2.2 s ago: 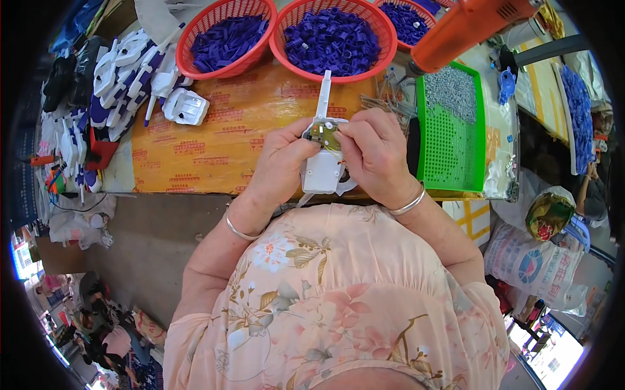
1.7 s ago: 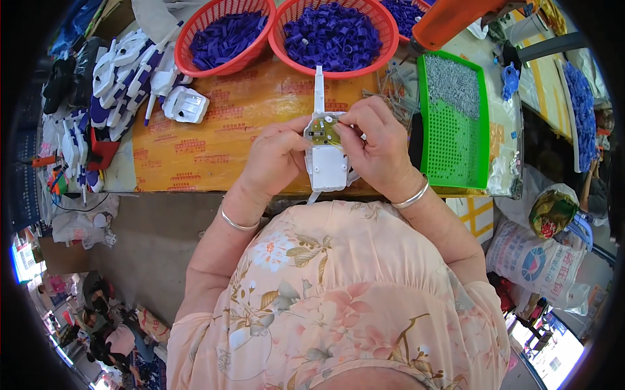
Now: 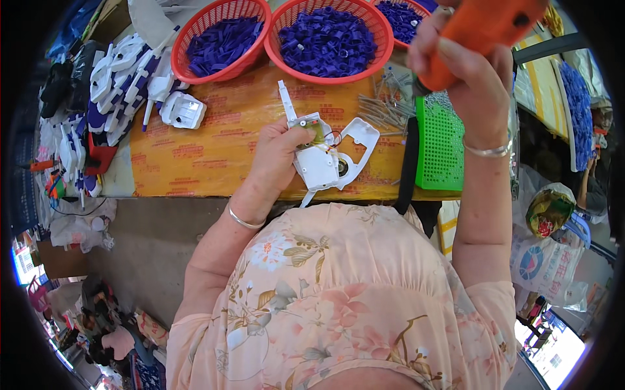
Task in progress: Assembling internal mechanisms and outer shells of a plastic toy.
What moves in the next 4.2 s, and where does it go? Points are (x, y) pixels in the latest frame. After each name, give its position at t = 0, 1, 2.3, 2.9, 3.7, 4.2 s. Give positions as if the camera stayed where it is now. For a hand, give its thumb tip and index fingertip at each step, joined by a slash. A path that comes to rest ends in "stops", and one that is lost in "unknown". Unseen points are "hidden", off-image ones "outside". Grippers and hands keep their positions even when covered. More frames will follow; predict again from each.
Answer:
white toy front shell with speaker: (353, 151) (345, 152) (349, 153) (353, 154) (355, 171) (357, 173)
orange electric screwdriver: (478, 31) (528, 95) (521, 107) (542, 117) (438, 79) (439, 84)
left hand: (312, 133)/(324, 124) (303, 132)/(313, 123) (306, 132)/(316, 126) (310, 134)/(319, 125) (325, 132)/(335, 122) (326, 133)/(336, 125)
right hand: (490, 77)/(476, 12) (528, 131)/(508, 80) (493, 87)/(499, 92) (507, 90)/(513, 93) (330, 115)/(357, 72) (328, 120)/(360, 76)

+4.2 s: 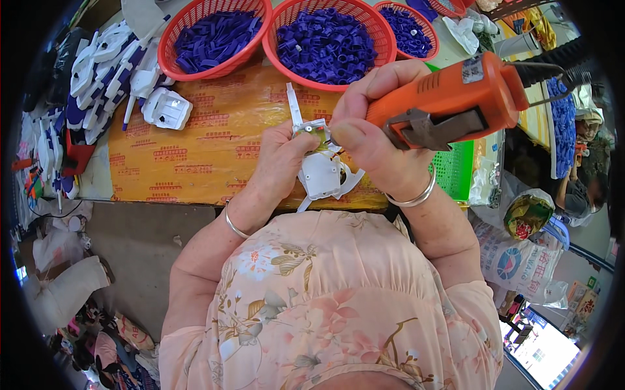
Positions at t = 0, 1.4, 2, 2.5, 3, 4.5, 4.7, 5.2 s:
white toy body shell with circuit board: (315, 162) (322, 171) (324, 179) (324, 181) (321, 182) (317, 184) stops
white toy front shell with speaker: (349, 180) (358, 165) (353, 165) hidden hidden hidden hidden hidden
orange electric screwdriver: (444, 102) (504, 72) stops
left hand: (318, 139)/(329, 131) (324, 161)/(333, 132) (317, 172)/(337, 139) (320, 172)/(339, 143) (318, 161)/(326, 150) (311, 147)/(317, 137) (312, 145)/(311, 141) (314, 146)/(317, 144)
right hand: (334, 131)/(373, 89) (402, 136)/(432, 104) (337, 162)/(336, 141) (336, 162)/(340, 147) (337, 170)/(335, 153) (336, 166)/(330, 152) stops

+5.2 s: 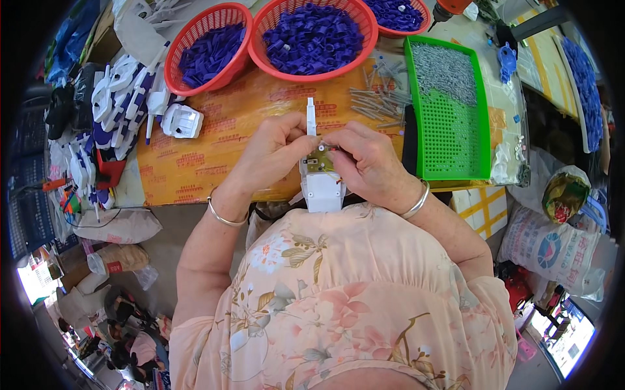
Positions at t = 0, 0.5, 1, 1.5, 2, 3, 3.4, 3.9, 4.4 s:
white toy front shell with speaker: hidden hidden hidden hidden (353, 176) (360, 160) (361, 159) (359, 171) (359, 173)
thin metal spring: hidden hidden hidden hidden hidden (391, 111) (372, 111) (313, 115) (314, 116)
left hand: (315, 137)/(320, 135) (313, 139)/(315, 143) (316, 137)/(316, 145) (308, 138)/(310, 147) (300, 137)/(299, 145) (300, 134)/(307, 131) (307, 133)/(314, 130) (309, 121)/(319, 123) (308, 121)/(318, 127)
right hand: (336, 154)/(329, 145) (335, 155)/(331, 146) (337, 157)/(331, 147) (335, 155)/(330, 146) (358, 141)/(355, 131) (394, 99)/(386, 93) (376, 109)/(367, 101) (320, 110)/(313, 104) (318, 109)/(313, 108)

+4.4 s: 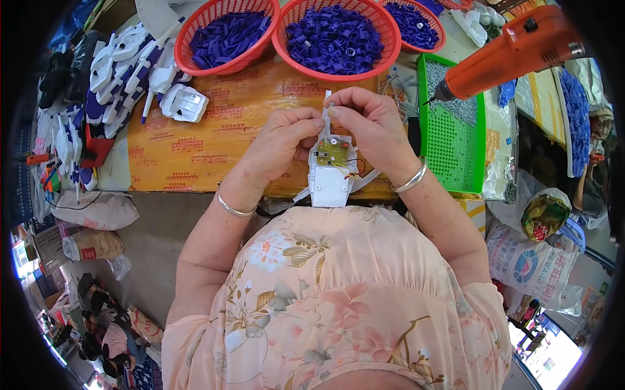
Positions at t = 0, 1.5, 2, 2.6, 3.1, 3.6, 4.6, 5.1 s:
white toy body shell with circuit board: (331, 169) (328, 171) (325, 173) (315, 165) (319, 163) (317, 163) (334, 166) (335, 166)
white toy front shell with speaker: (364, 176) (361, 180) (367, 165) (357, 164) (357, 163) (356, 163) (367, 180) (367, 178)
orange electric screwdriver: (510, 54) (510, 54) (501, 53) (538, 110) (533, 127) (527, 122) (458, 89) (435, 78)
thin metal spring: (327, 115) (322, 112) (318, 112) (299, 109) (299, 108) (298, 108) (318, 108) (319, 108)
left hand: (320, 120)/(329, 127) (323, 122)/(330, 137) (320, 124)/(326, 142) (300, 116)/(304, 133) (299, 115)/(306, 130) (299, 117)/(304, 131) (322, 117)/(325, 136) (328, 118)/(330, 135)
right hand: (333, 109)/(327, 107) (330, 109)/(326, 99) (504, 84)/(471, 28) (512, 131)/(508, 91) (502, 107)/(510, 112) (501, 103)/(504, 108) (330, 131)/(368, 81) (314, 124)/(355, 73)

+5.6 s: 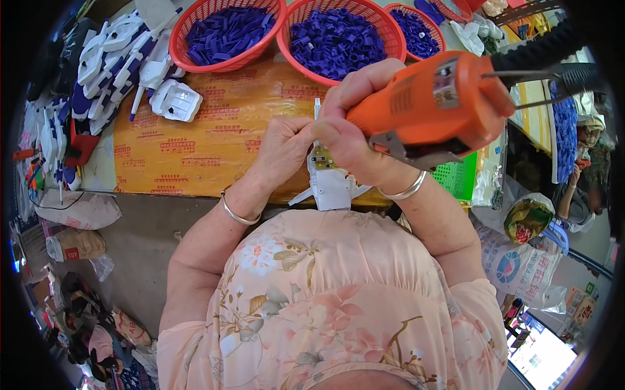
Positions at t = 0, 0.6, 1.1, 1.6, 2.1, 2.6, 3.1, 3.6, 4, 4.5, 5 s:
white toy body shell with circuit board: (330, 175) (326, 169) (324, 172) (307, 164) (292, 155) (284, 148) (307, 144) (308, 135) (309, 140) (315, 141) (313, 143)
white toy front shell with speaker: (360, 188) (366, 169) (359, 181) (350, 174) (331, 181) (339, 131) (346, 132) (351, 129) (338, 138) (357, 123) (339, 128)
orange electric screwdriver: (432, 109) (488, 71) (529, 58) stops
thin metal spring: (318, 110) (317, 107) (309, 114) (290, 105) (292, 98) (248, 104) (269, 104) (267, 103) (271, 102) (275, 100) (283, 97)
left hand: (328, 124)/(329, 141) (320, 120)/(326, 132) (315, 128)/(319, 131) (296, 115)/(301, 113) (289, 139)/(292, 121) (270, 135)/(270, 117) (302, 130)/(307, 112) (313, 133)/(307, 111) (315, 129)/(309, 111) (317, 131)/(314, 113) (321, 129)/(317, 111)
right hand: (322, 128)/(349, 109) (470, 117)/(466, 33) (349, 141)/(355, 128) (369, 184)/(358, 155) (348, 173)/(354, 163) (343, 154)/(357, 155) (342, 171)/(349, 105) (342, 162)/(345, 107) (337, 170)/(338, 116) (355, 144)/(349, 105) (325, 157)/(338, 114)

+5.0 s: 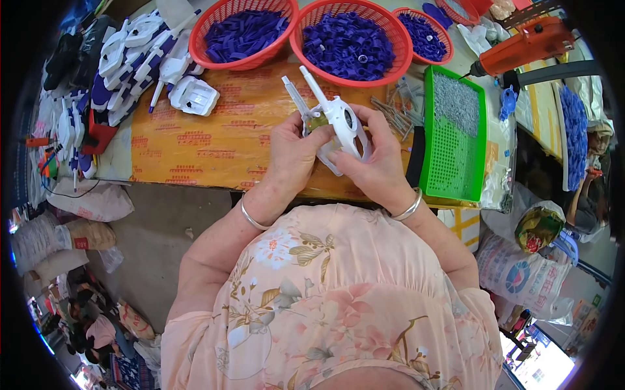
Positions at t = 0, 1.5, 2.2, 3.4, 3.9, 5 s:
white toy body shell with circuit board: (323, 141) (311, 130) (313, 126) (323, 137) (303, 123) (340, 145)
white toy front shell with speaker: (348, 126) (343, 132) (333, 144) (348, 141) (325, 154) (358, 139)
left hand: (331, 128)/(328, 110) (337, 134)/(332, 116) (338, 145)/(328, 117) (330, 125)/(334, 114) (311, 129)/(307, 112) (350, 116)/(348, 105)
right hand: (334, 154)/(348, 113) (327, 164)/(352, 111) (331, 175)/(349, 116) (331, 175)/(347, 130) (333, 179)/(348, 130) (370, 71)/(361, 68)

